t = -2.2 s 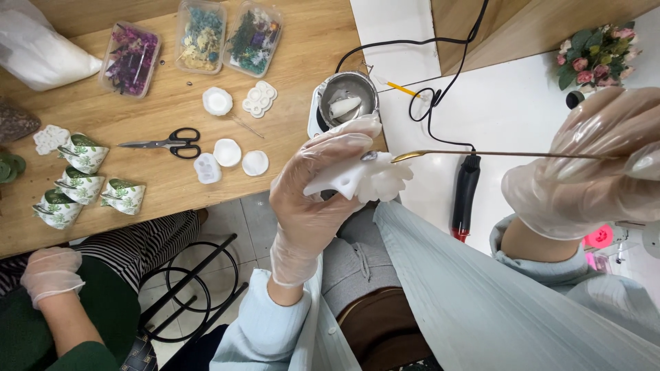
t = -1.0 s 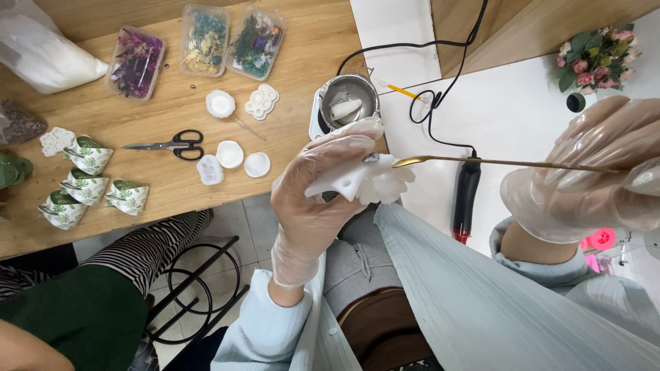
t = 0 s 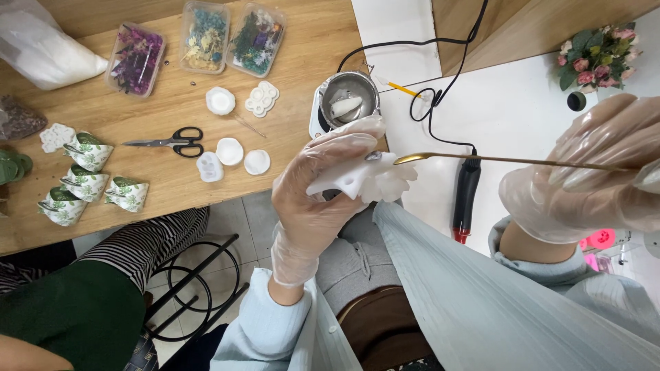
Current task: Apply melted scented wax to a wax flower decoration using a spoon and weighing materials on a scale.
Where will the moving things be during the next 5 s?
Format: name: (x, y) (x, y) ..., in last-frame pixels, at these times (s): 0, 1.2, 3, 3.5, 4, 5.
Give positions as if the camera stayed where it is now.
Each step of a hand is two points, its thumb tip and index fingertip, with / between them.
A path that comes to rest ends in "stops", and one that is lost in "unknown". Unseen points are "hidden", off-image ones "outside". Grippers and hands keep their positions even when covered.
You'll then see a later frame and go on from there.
long gold spoon: (521, 161) hidden (543, 191) (535, 178) (531, 156) (496, 210)
white wax flower on star base: (366, 178) (388, 179) (394, 190) (394, 204) (377, 198) (317, 206)
left hand: (382, 185)/(356, 152) (390, 188)/(383, 149) (388, 200)/(389, 158) (407, 212)/(398, 175) (396, 213)/(375, 164) (324, 184)/(346, 206)

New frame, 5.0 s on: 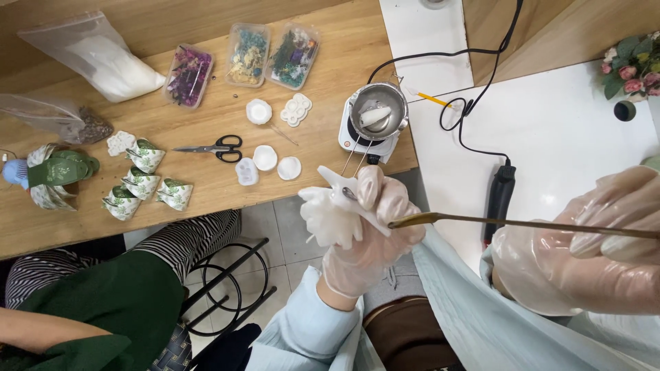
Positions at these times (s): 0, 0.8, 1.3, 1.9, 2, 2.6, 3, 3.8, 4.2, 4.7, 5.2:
long gold spoon: (521, 224) (537, 89) (411, 129) (399, 132) (400, 130) (408, 127) (408, 127) (408, 127) (399, 138) (403, 130) (399, 132)
white wax flower on star base: (338, 210) (380, 166) (383, 184) (421, 213) (424, 212) (391, 158) (395, 152) (393, 179) (339, 193) (342, 197) (349, 199)
left hand: (346, 189)/(366, 211) (392, 184)/(385, 149) (388, 189)/(371, 158) (440, 226)/(410, 181) (442, 226)/(415, 182) (408, 166)/(396, 150) (394, 169)/(389, 149) (398, 195)/(391, 166) (353, 201)/(340, 175) (351, 210)/(334, 186) (361, 213)/(344, 183)
right hand: (544, 249)/(576, 244) (647, 88)/(607, 94) (436, 121)/(427, 124) (417, 127)/(421, 127) (420, 128)/(440, 117) (420, 160)/(410, 149) (417, 147)/(404, 146) (412, 190)/(413, 151) (415, 145)/(428, 137) (422, 122)/(414, 121) (424, 114)/(414, 121)

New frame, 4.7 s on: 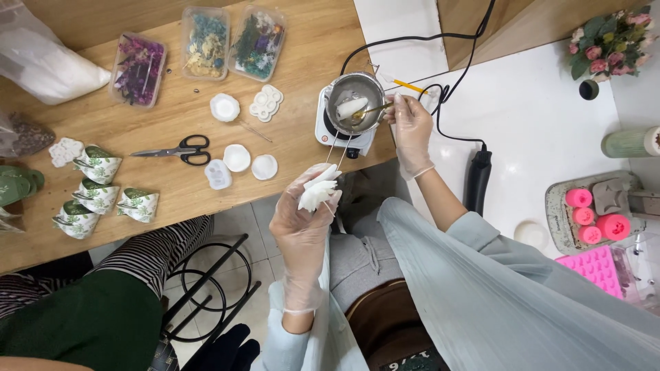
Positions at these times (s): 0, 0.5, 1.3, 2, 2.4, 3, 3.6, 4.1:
long gold spoon: (377, 109) (373, 111) (396, 92) (370, 113) (367, 114) (376, 110) (436, 101) (474, 138)
white wax flower on star base: (320, 189) (327, 190) (341, 172) (334, 177) (333, 178) (337, 174) (369, 162) (394, 197)
left hand: (331, 201)/(310, 178) (342, 204)/(321, 174) (351, 184)/(335, 158) (346, 189)/(330, 164) (346, 190)/(328, 166) (346, 189)/(331, 160) (374, 180)/(362, 142) (428, 203)/(403, 167)
right hand: (396, 99)/(388, 99) (397, 90)/(387, 99) (439, 74)/(424, 84) (394, 95)/(384, 104) (393, 94)/(384, 103) (403, 90)/(393, 100) (505, 58)/(486, 69) (595, 67)/(558, 111)

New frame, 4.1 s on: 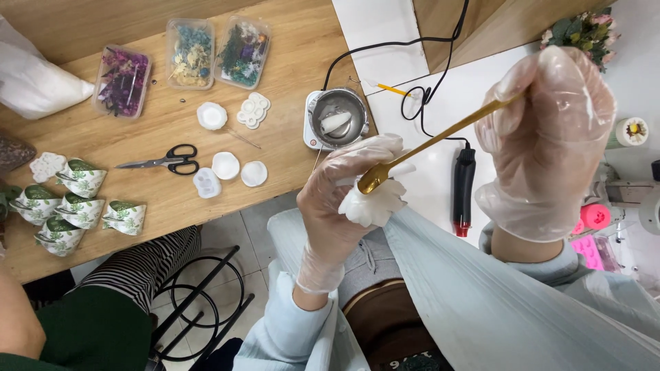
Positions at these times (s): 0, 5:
long gold spoon: (443, 135) (502, 202)
right hand: (548, 66)/(519, 108) (648, 196)/(636, 192)

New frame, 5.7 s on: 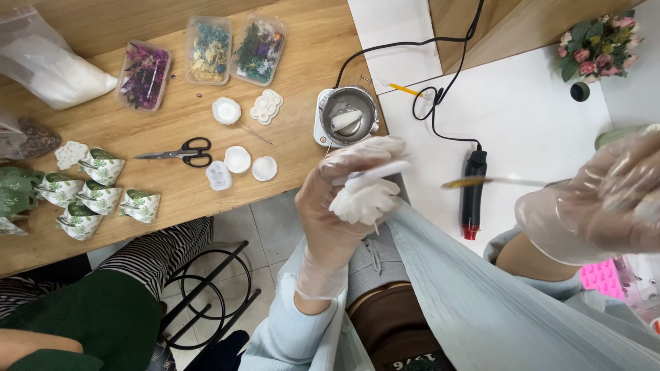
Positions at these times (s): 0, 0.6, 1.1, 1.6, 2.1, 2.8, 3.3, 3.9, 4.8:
long gold spoon: (437, 163) (369, 127) (366, 120) (358, 121) (358, 121) (358, 121) (359, 126) (359, 122) (364, 122)
white wax flower on star base: (367, 193) (334, 165) (350, 163) (359, 201) (347, 150) (352, 169) (312, 171) (316, 180) (309, 176)
left hand: (402, 203)/(372, 165) (343, 177)/(319, 150) (346, 175)/(329, 147) (386, 201)/(360, 180) (369, 188)/(338, 139) (352, 192)/(343, 163) (317, 192)/(300, 166) (324, 196)/(315, 171) (319, 194)/(300, 168)

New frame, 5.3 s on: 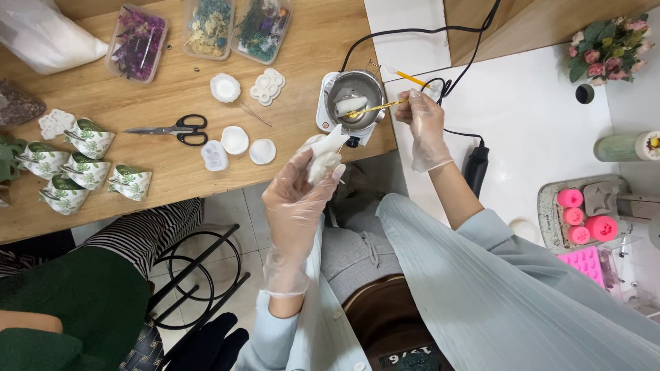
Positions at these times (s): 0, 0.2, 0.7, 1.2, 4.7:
long gold spoon: (375, 107) (385, 99) (446, 76) (469, 103) (535, 220)
white wax flower on star base: (326, 156) (341, 151) (362, 151) (381, 155) (413, 214)
left hand: (336, 174)/(318, 145) (350, 171)/(330, 141) (375, 165)/(358, 129) (392, 165)/(379, 129) (419, 238)/(394, 187)
right hand: (414, 92)/(401, 98) (427, 84)/(412, 91) (510, 52)/(495, 64) (573, 69)/(544, 93) outside

